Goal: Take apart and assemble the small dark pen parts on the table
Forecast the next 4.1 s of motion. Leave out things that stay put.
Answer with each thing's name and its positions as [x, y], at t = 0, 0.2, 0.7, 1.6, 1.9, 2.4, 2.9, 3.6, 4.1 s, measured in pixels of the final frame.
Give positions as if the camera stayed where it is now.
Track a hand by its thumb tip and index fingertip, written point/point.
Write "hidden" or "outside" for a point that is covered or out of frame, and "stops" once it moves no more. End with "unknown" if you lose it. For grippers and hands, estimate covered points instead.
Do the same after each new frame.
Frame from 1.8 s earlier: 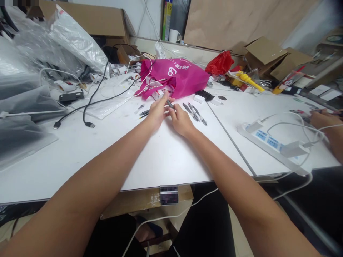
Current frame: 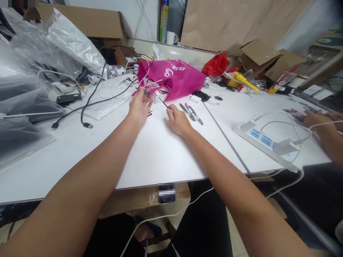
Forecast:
dark gray pen: [148, 94] [151, 102] [156, 99] [148, 98] [152, 109] [148, 107] [146, 109] stops
thin pen refill: [163, 103] [167, 102] [167, 102] [158, 108] [156, 110] [153, 110] [150, 112] [150, 110] [149, 109]
left hand: [145, 83]/[145, 90] [150, 93]/[149, 96] [167, 97]/[164, 100] [158, 97]/[155, 98] [158, 113]/[157, 111] [156, 112]/[153, 109] [152, 114]/[149, 105] [151, 112]/[146, 102] [150, 110]/[148, 107]

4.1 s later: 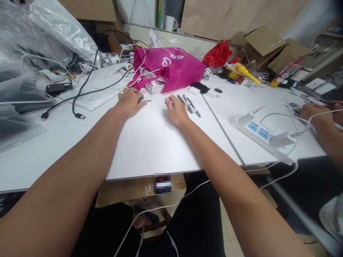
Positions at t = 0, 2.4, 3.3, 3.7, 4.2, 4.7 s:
left hand: [146, 101]/[144, 99] [156, 80]/[152, 93] [165, 108]/[167, 107] [160, 105]/[161, 104] [147, 101]/[146, 102] [153, 109]/[156, 107]
right hand: [164, 96]/[165, 104] [171, 100]/[171, 100] [168, 87]/[160, 101] [172, 85]/[163, 98] [173, 86]/[168, 97] [171, 87]/[169, 99]

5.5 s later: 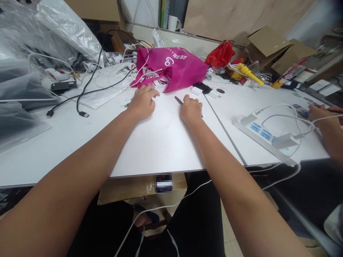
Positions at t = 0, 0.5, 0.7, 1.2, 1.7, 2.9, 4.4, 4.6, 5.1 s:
dark gray pen: [180, 101] [163, 94] [162, 98] [163, 95] [161, 93] [161, 93] [148, 83] [141, 87] [153, 90]
left hand: [154, 102]/[160, 99] [162, 86]/[169, 93] [162, 84]/[170, 91] [162, 85]/[167, 90] [165, 88]/[165, 94] [167, 92]/[163, 98] [145, 70]/[147, 79] [138, 71]/[142, 81] [164, 84]/[162, 91]
right hand: [186, 107]/[182, 102] [161, 93]/[163, 105] [161, 95]/[163, 106] [160, 98]/[159, 100] [161, 97]/[160, 99] [162, 100]/[161, 102] [161, 99]/[161, 104] stops

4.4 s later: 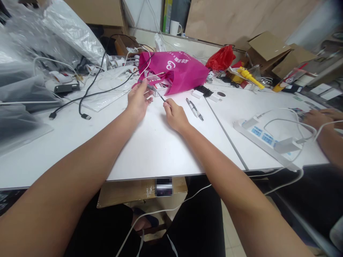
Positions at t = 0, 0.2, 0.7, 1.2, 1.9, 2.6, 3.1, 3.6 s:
dark gray pen: [150, 87] [143, 91] [154, 93] [141, 84] [150, 104] [142, 100] stops
thin pen refill: [161, 97] [162, 97] [164, 98] [153, 92] [157, 108] [152, 102] stops
left hand: [147, 74]/[149, 83] [140, 75]/[144, 84] [165, 88]/[164, 94] [151, 70]/[153, 84] [152, 106]/[155, 106] [148, 104]/[146, 97] [147, 101]/[142, 97] [147, 99]/[143, 94]
right hand: [163, 102]/[162, 107] [164, 101]/[163, 107] [163, 100]/[162, 107] [163, 98]/[163, 108] [180, 91]/[175, 104] [179, 93]/[175, 103] unknown

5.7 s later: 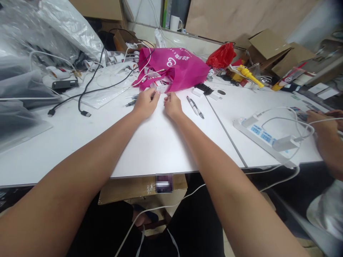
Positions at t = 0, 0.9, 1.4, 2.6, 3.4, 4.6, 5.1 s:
light gray pen: [192, 105] [192, 105] [192, 105] [192, 105] [192, 102] [160, 95] [161, 91]
left hand: [161, 92]/[156, 100] [142, 78]/[139, 90] [144, 78]/[139, 90] [147, 86]/[143, 91] [151, 91]/[150, 91] [158, 79]/[165, 88] [157, 84]/[163, 89]
right hand: [168, 98]/[163, 96] [156, 103]/[151, 99] [152, 102]/[149, 101] [160, 96]/[156, 92] [188, 102]/[191, 96] [159, 90]/[159, 106] [158, 97]/[156, 94]

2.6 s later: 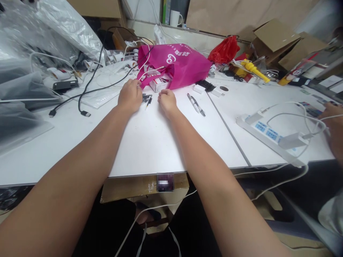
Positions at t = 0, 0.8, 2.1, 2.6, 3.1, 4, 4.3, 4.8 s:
light gray pen: [193, 103] [192, 100] [159, 93] [159, 89] [161, 91] [159, 91] [160, 90] [157, 89]
left hand: [146, 84]/[142, 89] [150, 89]/[149, 89] [156, 76]/[164, 85] [156, 82]/[162, 86] [160, 84]/[161, 88] [162, 80]/[157, 90] [161, 81]/[161, 89] [161, 79]/[158, 88]
right hand: [160, 94]/[156, 90] [188, 100]/[191, 94] [157, 88]/[158, 104] [156, 95]/[156, 92] [159, 96]/[158, 95] [157, 95]/[157, 96] stops

